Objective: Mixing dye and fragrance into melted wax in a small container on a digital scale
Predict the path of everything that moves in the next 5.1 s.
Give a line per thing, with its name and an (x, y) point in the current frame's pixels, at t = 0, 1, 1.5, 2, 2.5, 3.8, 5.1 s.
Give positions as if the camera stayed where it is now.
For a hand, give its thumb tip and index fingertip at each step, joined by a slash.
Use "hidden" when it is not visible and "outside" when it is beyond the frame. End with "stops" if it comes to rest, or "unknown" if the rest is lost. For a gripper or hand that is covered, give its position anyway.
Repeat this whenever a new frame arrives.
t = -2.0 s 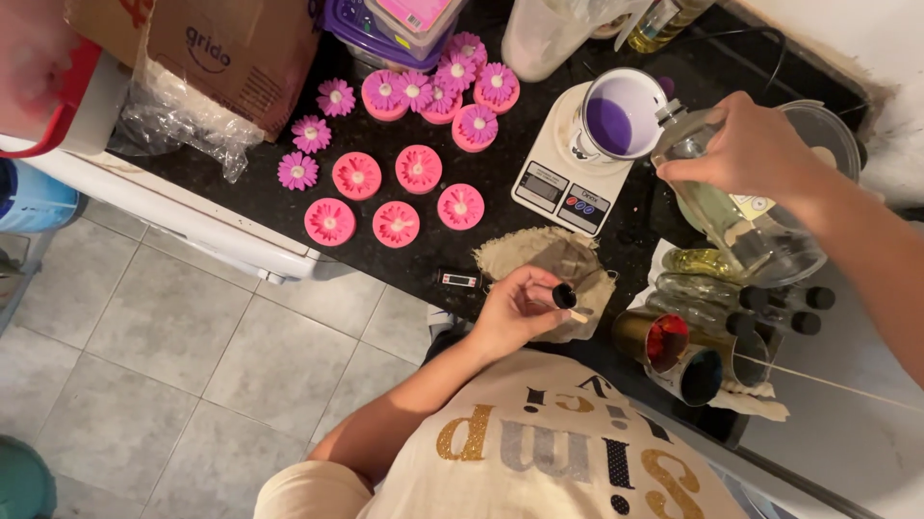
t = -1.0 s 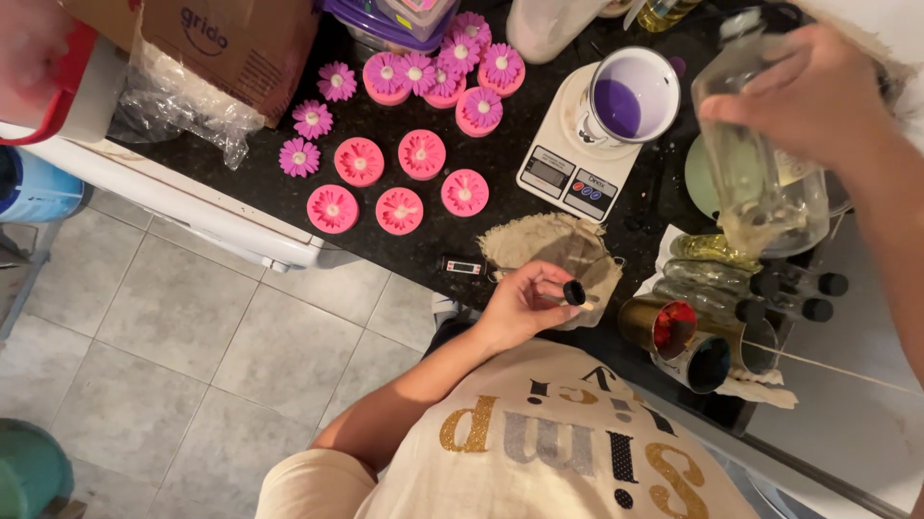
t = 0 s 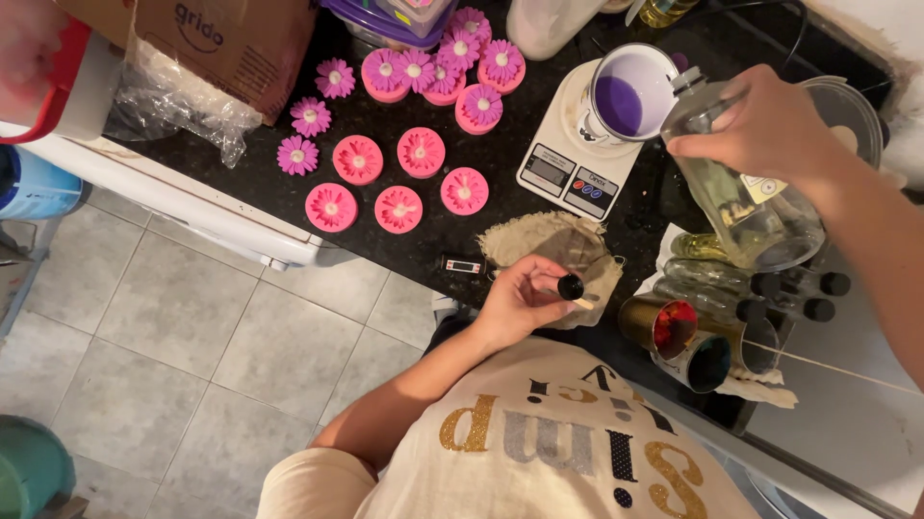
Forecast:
clear plastic fragrance bottle: (742, 180) (758, 157) (799, 122) (708, 210) (759, 212) (736, 56) (780, 53)
black bottle cap: (570, 287) (571, 286) (574, 280) (655, 144) (732, 154) hidden hidden
white enamel mug: (634, 95) (634, 95) (634, 95) (634, 95) (634, 95) (634, 95) (619, 113)
wooden stirring stick: (580, 303) (580, 303) (580, 303) (580, 303) (580, 303) (580, 303) (735, 191)
left hand: (573, 310)/(565, 279) (574, 309)/(566, 278) (575, 302)/(571, 273) (652, 168)/(655, 141) (742, 169)/(747, 128) (470, 221)/(492, 201) (575, 144)/(572, 157)
right hand: (671, 149)/(728, 98) (691, 126)/(749, 75) (778, 43)/(812, 56) (650, 246)/(705, 130) (665, 234)/(752, 129) (736, 65)/(774, 69) (734, 232)/(748, 222)

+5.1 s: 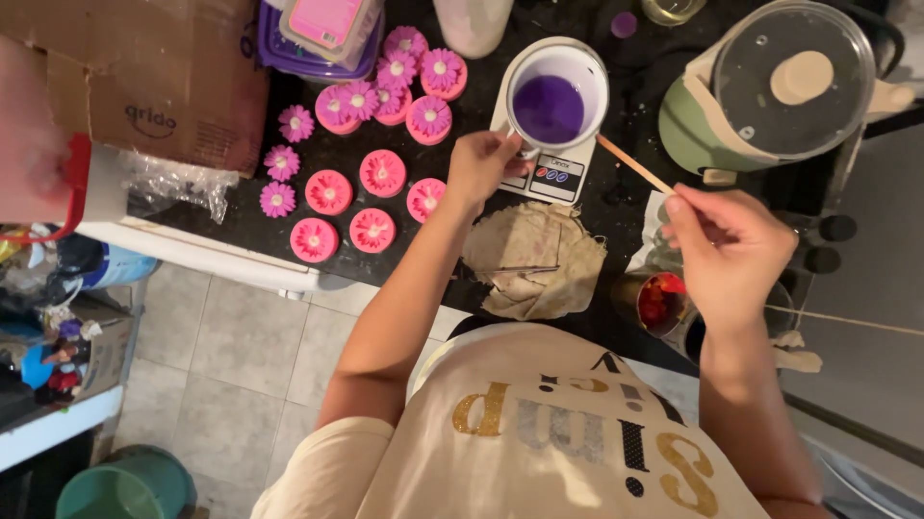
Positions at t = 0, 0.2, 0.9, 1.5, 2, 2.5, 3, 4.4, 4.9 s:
white enamel mug: (556, 97) (547, 138) (521, 235) (519, 239) (513, 238) (510, 238) (508, 239) (499, 231) (497, 235)
wooden stirring stick: (635, 166) (595, 164) (546, 256) (544, 248) (517, 260) (504, 257) (515, 233) (522, 262) (525, 236)
left hand: (521, 136)/(523, 149) (509, 175)/(512, 182) (495, 265)/(500, 267) (493, 269)/(501, 272) (489, 268)/(495, 269) (488, 269)/(495, 270) (487, 270)/(493, 271) (479, 266)/(475, 263) (478, 268)/(476, 267)
right hand: (667, 201)/(676, 190) (626, 183)/(629, 175) (550, 258)/(550, 261) (549, 257)/(550, 259) (535, 263)/(534, 264) (524, 265)/(523, 268) (528, 251)/(527, 253) (531, 270)/(533, 275) (541, 250)/(540, 250)

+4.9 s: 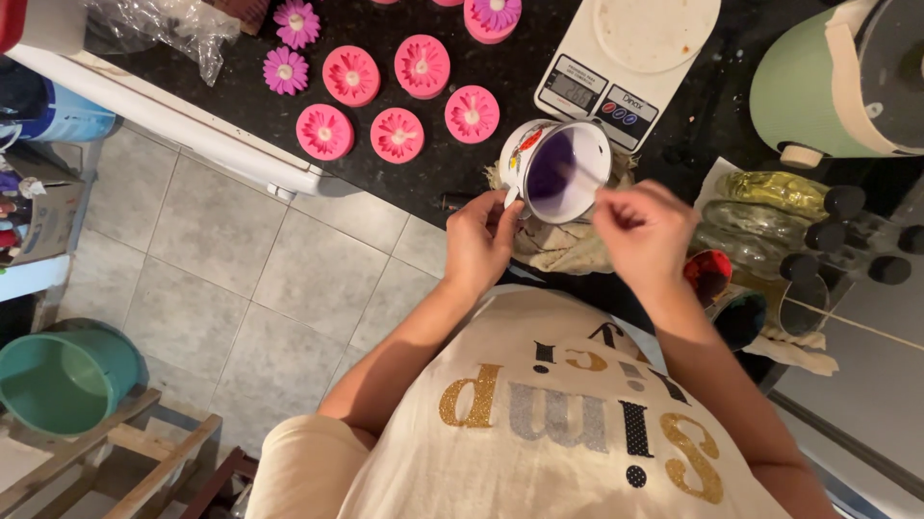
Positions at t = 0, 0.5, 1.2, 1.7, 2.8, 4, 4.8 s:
wooden stirring stick: (586, 179) (588, 175) (594, 171) (581, 217) (579, 215) (598, 174) (599, 191)
right hand: (596, 199)/(596, 198) (599, 200)/(597, 201) (599, 200)/(597, 206) (578, 224)/(581, 229) (581, 225)/(582, 227) (607, 202)/(604, 202) (597, 210)/(597, 213)

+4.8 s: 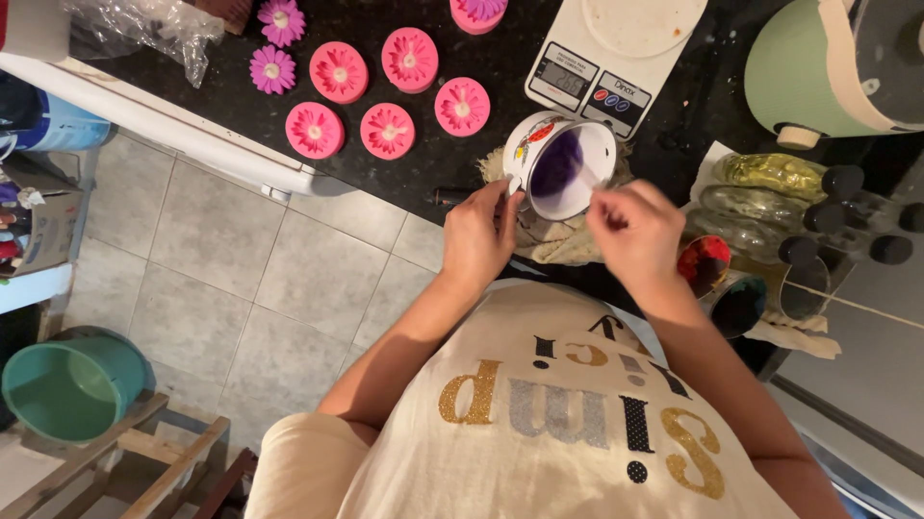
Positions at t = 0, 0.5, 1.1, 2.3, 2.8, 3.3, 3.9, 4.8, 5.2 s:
wooden stirring stick: (593, 179) (573, 201) (587, 163) (574, 202) (589, 160) (571, 202) (590, 168) (568, 196) (569, 177)
left hand: (520, 195)/(508, 184) (519, 195)/(508, 185) (518, 195)/(506, 184) (518, 196)/(506, 185) (511, 194)/(500, 184) (508, 193)/(498, 183) (508, 193)/(498, 183) (506, 190)/(497, 181) (501, 186)/(499, 181)
right hand: (592, 199)/(591, 201) (581, 211)/(582, 212) (598, 192)/(594, 195) (586, 209)/(584, 213) (597, 189)/(594, 191) (578, 214)/(579, 219) (592, 197)/(590, 205) (578, 206)/(579, 213) (581, 195)/(583, 196)

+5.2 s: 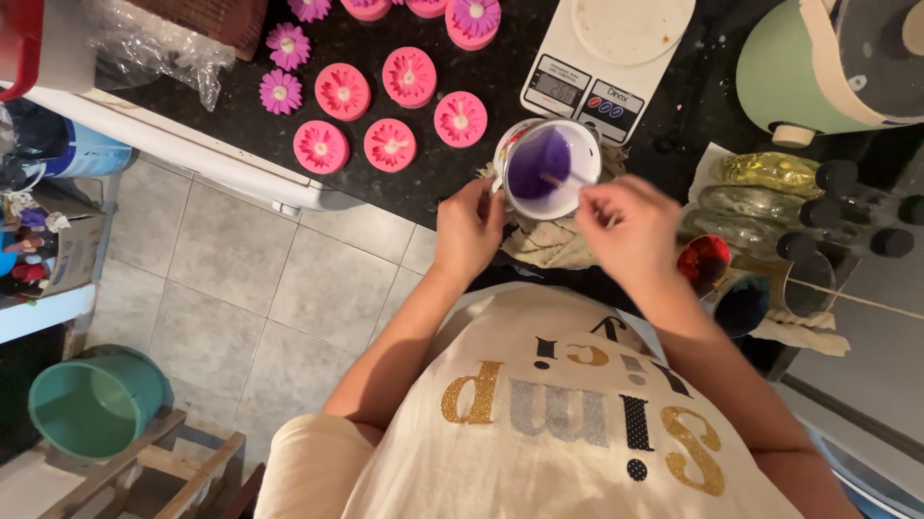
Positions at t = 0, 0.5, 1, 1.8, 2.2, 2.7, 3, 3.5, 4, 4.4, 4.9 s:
white enamel mug: (550, 169) (560, 141) (557, 140) (564, 146) (567, 146) (559, 147) (559, 148) (554, 164) stops
wooden stirring stick: (563, 182) (555, 130) (562, 184) (590, 117) (561, 144) (592, 178) (562, 193) (580, 144) (558, 199) (586, 187) (542, 183)
left hand: (499, 194)/(498, 189) (491, 171)/(506, 180) (473, 177)/(491, 184) (483, 183)/(497, 193) (488, 183)/(501, 188) (481, 183)/(495, 197) (482, 184)/(497, 195) (476, 183)/(488, 196) (488, 192)/(497, 212) stops
right hand: (576, 199)/(578, 200) (582, 141)/(573, 140) (601, 178)/(597, 180) (604, 152)/(605, 160) (584, 162)/(591, 179) (609, 172)/(608, 178) (593, 188)/(589, 190) (592, 168)/(591, 169) (590, 205)/(584, 203) (601, 198)/(588, 187) (579, 206)/(570, 199)

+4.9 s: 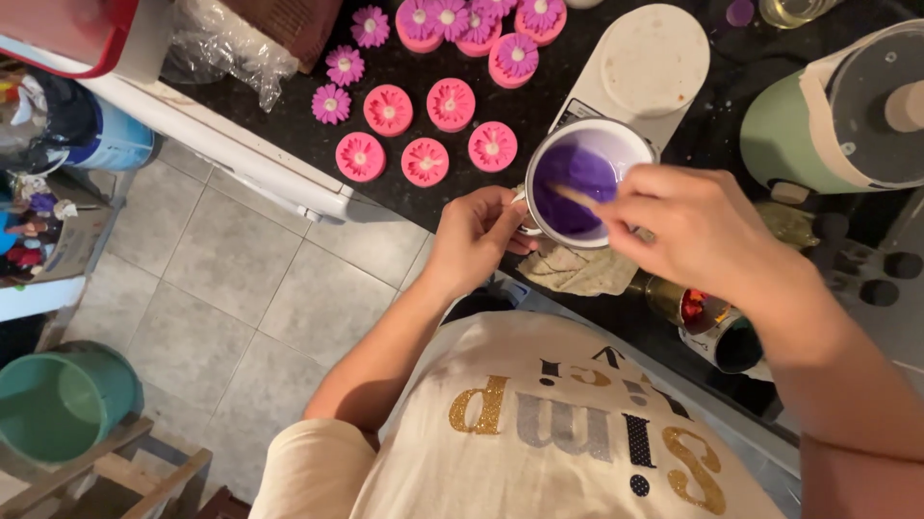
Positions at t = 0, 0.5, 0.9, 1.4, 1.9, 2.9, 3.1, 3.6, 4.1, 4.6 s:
white enamel mug: (592, 183) (591, 184) (590, 184) (568, 167) (570, 170) (574, 174) stops
wooden stirring stick: (579, 198) (612, 178) (590, 173) (593, 188) (572, 216) (605, 171) (578, 212) (605, 170) (599, 194) (576, 220)
left hand: (523, 201)/(530, 217) (524, 201)/(530, 218) (526, 205)/(532, 221) (526, 210)/(522, 203) stops
right hand: (610, 221)/(602, 214) (628, 202)/(622, 194) (610, 199)/(606, 189) (595, 207)/(596, 213) (580, 225)/(582, 229) (617, 205)/(614, 205) (593, 225)/(591, 222) (619, 202)/(615, 201) (604, 213)/(604, 216) (586, 229)/(586, 229)

